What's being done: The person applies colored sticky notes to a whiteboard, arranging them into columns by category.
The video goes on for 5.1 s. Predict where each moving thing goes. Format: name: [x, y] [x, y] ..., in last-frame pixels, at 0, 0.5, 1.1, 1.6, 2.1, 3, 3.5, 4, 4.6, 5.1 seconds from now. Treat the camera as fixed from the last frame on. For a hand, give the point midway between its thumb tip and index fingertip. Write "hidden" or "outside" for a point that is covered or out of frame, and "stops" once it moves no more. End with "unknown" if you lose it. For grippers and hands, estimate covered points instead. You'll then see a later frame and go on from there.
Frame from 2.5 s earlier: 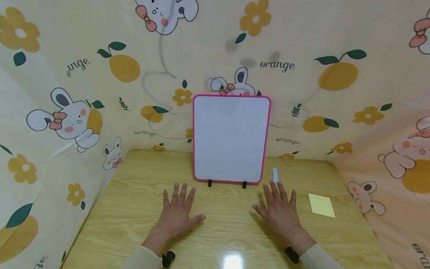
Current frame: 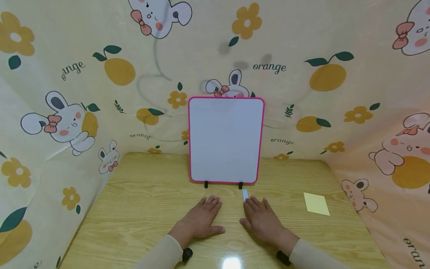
narrow light blue sticky note pad: [245, 196] [221, 199] [211, 203] [211, 204] stops
left hand: [227, 214] [213, 211] [210, 206] stops
right hand: [246, 210] [224, 214] [214, 218] [213, 220] [218, 213] [218, 213] [218, 212] [218, 210] stops

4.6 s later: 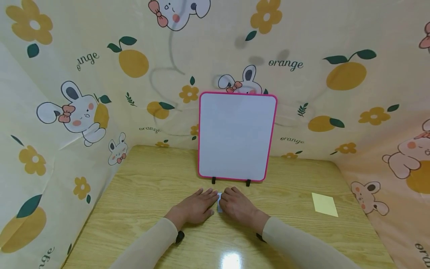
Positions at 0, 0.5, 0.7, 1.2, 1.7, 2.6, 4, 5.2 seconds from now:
light blue sticky note strip: [219, 202] [219, 202] [220, 202] [221, 201] [222, 201] [221, 199] hidden [223, 122]
right hand: [228, 205] [227, 203] [227, 204] [229, 202] [229, 202] [227, 194] [231, 170] [228, 124]

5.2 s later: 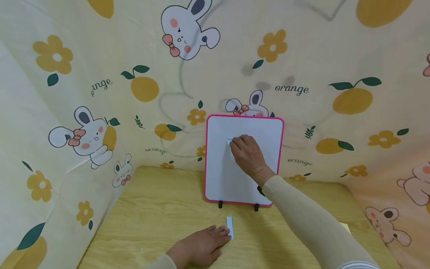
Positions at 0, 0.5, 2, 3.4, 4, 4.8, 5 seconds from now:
right hand: [236, 144] [237, 148] [236, 153] [234, 160] stops

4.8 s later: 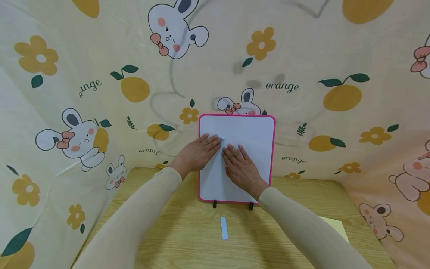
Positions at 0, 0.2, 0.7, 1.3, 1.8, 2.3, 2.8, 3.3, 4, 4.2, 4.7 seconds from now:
left hand: [220, 151] [220, 149] [222, 148] [220, 148] [223, 147] [218, 154] [218, 157] [215, 169] [216, 207] [219, 220] [221, 228]

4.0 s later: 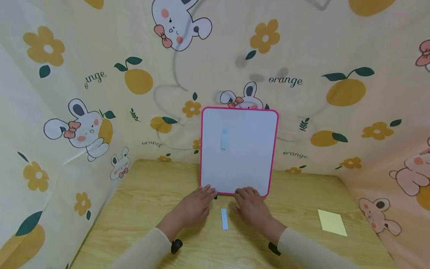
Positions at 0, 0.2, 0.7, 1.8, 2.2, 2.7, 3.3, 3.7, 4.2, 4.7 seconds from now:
left hand: [217, 200] [219, 212] [221, 220] unknown
right hand: [237, 201] [237, 211] [231, 226] [229, 230] [229, 227] [231, 226] [231, 224] [230, 220] [230, 215] [230, 216]

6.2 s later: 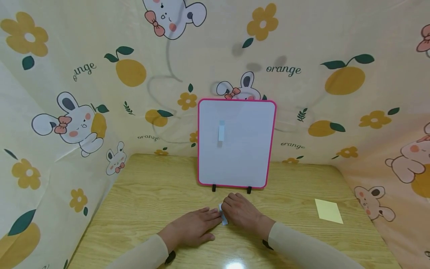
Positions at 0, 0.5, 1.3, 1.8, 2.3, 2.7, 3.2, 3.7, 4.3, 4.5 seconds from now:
light blue sticky note strip: [222, 212] [222, 211] [222, 202] [226, 183] [225, 163] [221, 153] stops
right hand: [229, 210] [230, 210] [230, 196] [231, 183] [232, 164] [228, 154] [227, 151] [227, 153] [227, 157] [227, 158]

